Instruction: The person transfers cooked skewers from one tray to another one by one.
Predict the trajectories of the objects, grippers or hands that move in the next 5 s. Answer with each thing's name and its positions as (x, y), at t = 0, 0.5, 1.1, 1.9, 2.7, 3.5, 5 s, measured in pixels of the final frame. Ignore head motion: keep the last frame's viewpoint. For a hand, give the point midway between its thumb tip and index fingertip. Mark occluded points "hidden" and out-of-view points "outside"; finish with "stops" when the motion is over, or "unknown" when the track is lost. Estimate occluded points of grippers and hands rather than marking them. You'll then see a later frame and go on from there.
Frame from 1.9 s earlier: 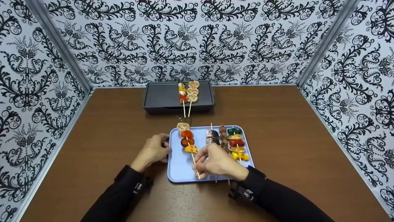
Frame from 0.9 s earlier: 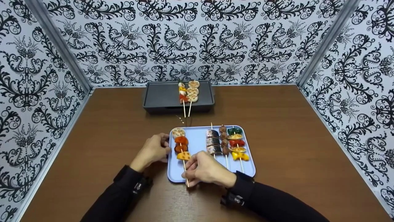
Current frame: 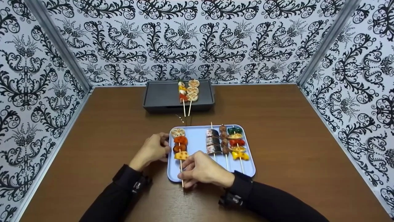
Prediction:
right hand: (180, 176) (182, 175) (181, 179) (180, 178) (193, 149) (196, 116) (185, 110)

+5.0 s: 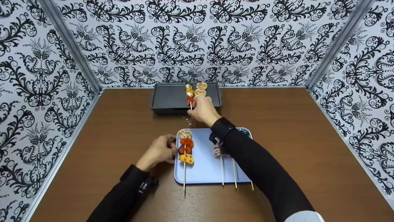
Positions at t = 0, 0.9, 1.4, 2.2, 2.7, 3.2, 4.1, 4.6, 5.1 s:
skewer with green, white, yellow and red vegetables: (190, 96) (186, 97) (185, 97) (185, 98) (185, 100) (184, 105) (190, 124) (196, 131) (200, 137)
right hand: (192, 113) (193, 113) (190, 115) (190, 116) (192, 121) (196, 128) (205, 146) (211, 154) (216, 162)

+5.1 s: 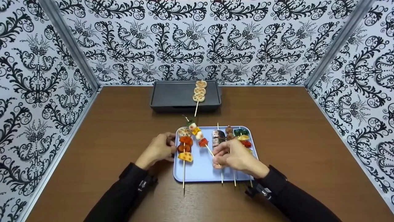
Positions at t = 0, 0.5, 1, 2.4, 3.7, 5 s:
skewer with green, white, yellow and red vegetables: (199, 136) (202, 143) (199, 146) (197, 149) stops
right hand: (215, 160) (217, 169) (209, 173) (201, 178) (210, 149) (203, 112)

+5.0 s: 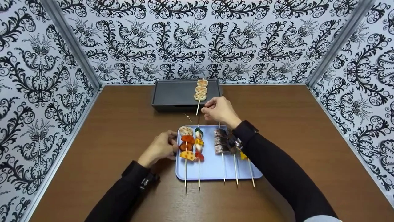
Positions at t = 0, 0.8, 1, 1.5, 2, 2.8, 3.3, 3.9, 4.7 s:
lotus root slice skewer: (201, 91) (201, 91) (201, 91) (200, 92) (200, 92) (201, 93) (201, 93) (198, 94) (198, 99)
right hand: (205, 110) (198, 112) (197, 111) (195, 110) (197, 112) (199, 113) (201, 113) (200, 116) (202, 123)

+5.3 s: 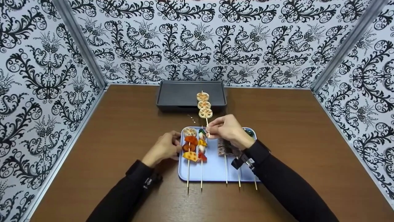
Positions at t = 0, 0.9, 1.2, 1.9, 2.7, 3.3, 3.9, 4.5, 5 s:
lotus root slice skewer: (204, 106) (205, 112) (207, 116) (209, 124) (211, 135) (211, 142) (211, 144) stops
right hand: (208, 131) (211, 139) (213, 143) (215, 154) (217, 165) (218, 172) (216, 175) (214, 177) (213, 175)

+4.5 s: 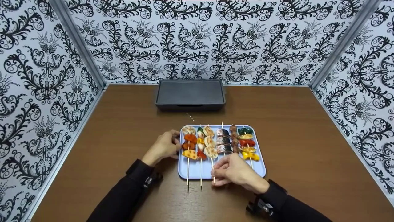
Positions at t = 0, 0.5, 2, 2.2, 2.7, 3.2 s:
right hand: (214, 174) (212, 173) (222, 153) (225, 150) (235, 142) (246, 135)

